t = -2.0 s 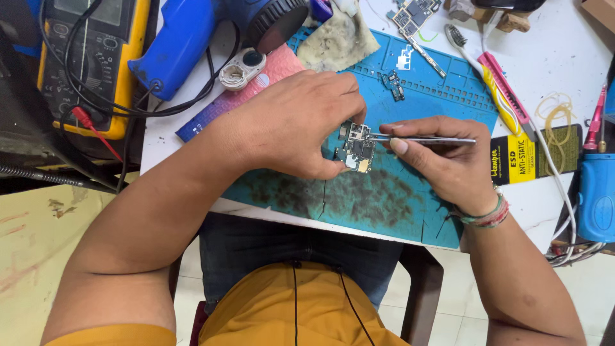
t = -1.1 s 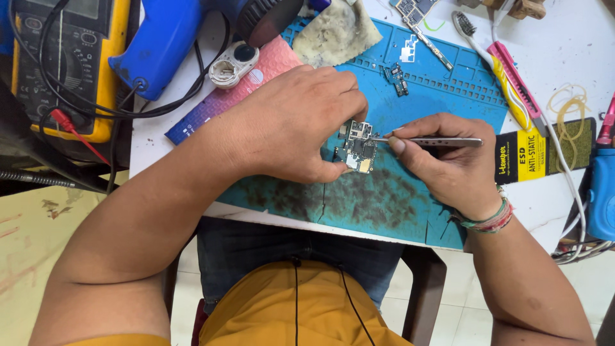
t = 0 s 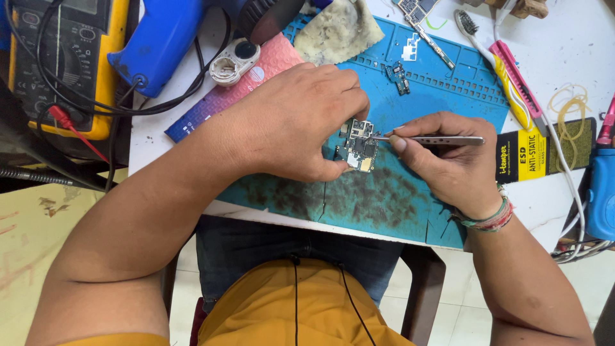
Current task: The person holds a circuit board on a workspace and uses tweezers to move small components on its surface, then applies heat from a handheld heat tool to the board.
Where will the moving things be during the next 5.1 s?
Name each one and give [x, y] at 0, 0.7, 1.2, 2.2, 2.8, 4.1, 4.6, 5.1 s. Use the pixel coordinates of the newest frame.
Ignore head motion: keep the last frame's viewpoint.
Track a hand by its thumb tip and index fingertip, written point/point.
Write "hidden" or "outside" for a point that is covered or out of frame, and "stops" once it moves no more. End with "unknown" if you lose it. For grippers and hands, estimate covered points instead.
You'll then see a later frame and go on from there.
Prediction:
metal tweezers: [429, 139] [429, 140] [428, 140] [428, 141] [426, 141] [418, 143] [416, 143] [447, 129]
right hand: [399, 144]/[401, 134] [399, 143]/[401, 132] [398, 145]/[399, 134] [397, 146]/[400, 136] [395, 143]/[397, 134] [388, 146]/[389, 136] [388, 146]/[389, 136] [440, 122]/[427, 125]

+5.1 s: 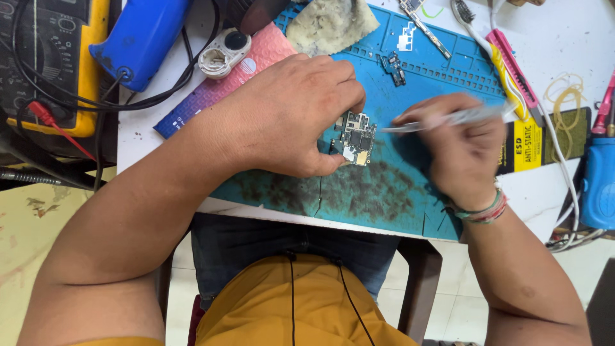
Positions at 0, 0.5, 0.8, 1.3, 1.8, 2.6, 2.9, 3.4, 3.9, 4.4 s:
metal tweezers: [444, 120] [454, 103] [459, 94] [468, 78] [427, 123] [414, 131] [411, 135] stops
left hand: [336, 160]/[347, 113] [341, 166]/[347, 118] [343, 166]/[348, 119] [335, 174]/[348, 113] [326, 161]/[345, 114] stops
right hand: [436, 114]/[424, 117] outside outside [476, 60]/[435, 79] [395, 136]/[395, 123] [379, 144]/[381, 137] [378, 149]/[379, 140] stops

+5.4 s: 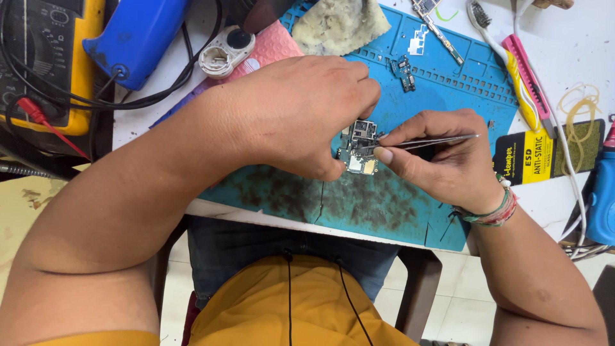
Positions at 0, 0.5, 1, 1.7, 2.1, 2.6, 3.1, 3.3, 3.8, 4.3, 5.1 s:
small phone circuit board: [359, 147] [360, 147] [360, 147] [360, 148] [361, 148] [360, 147] [361, 147] [362, 147] [363, 148] [373, 147] [368, 148]
metal tweezers: [421, 141] [422, 139] [422, 138] [422, 140] [422, 139] [423, 138] [422, 136] [422, 136] [439, 137] [517, 103] [456, 139]
left hand: [331, 167]/[350, 113] [333, 167]/[351, 112] [332, 167]/[352, 113] [330, 167]/[352, 114] [330, 166]/[351, 114] [330, 166]/[352, 113] [330, 166]/[352, 114] [331, 167]/[353, 114] [368, 161]/[372, 129] [370, 170]/[354, 113] [344, 168]/[363, 110]
right hand: [384, 157]/[387, 148] [386, 153]/[388, 144] [387, 149]/[390, 142] [386, 152]/[389, 145] [387, 152]/[390, 145] [386, 152]/[389, 145] [387, 150]/[388, 142] [386, 149]/[389, 143] [405, 146]/[408, 135] [495, 98]/[489, 89] [430, 150]/[431, 141]

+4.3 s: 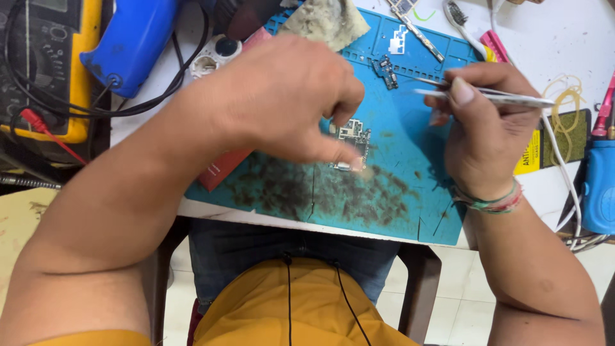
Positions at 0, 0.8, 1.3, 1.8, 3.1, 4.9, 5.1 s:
metal tweezers: [480, 94] [429, 132] [414, 132] [413, 126] [410, 131] stops
left hand: [348, 166]/[330, 113] [325, 166]/[339, 110] [329, 173]/[337, 113] [319, 162]/[339, 113] [318, 161]/[343, 116] stops
right hand: [460, 91]/[455, 83] [405, 144]/[406, 136] [380, 149]/[379, 136] [381, 139]/[382, 127] stops

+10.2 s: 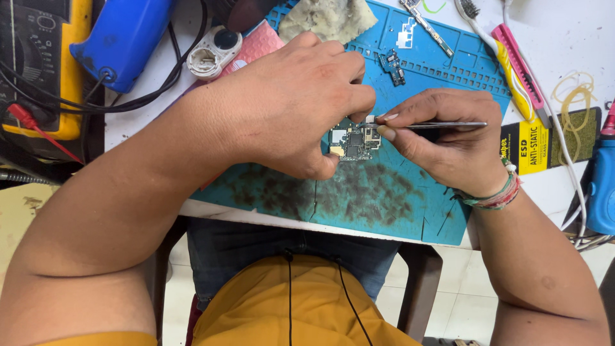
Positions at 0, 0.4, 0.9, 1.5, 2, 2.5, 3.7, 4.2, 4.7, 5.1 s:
metal tweezers: [426, 125] [424, 125] [425, 124] [424, 123] [424, 124] [424, 125] hidden hidden [609, 9] [441, 137]

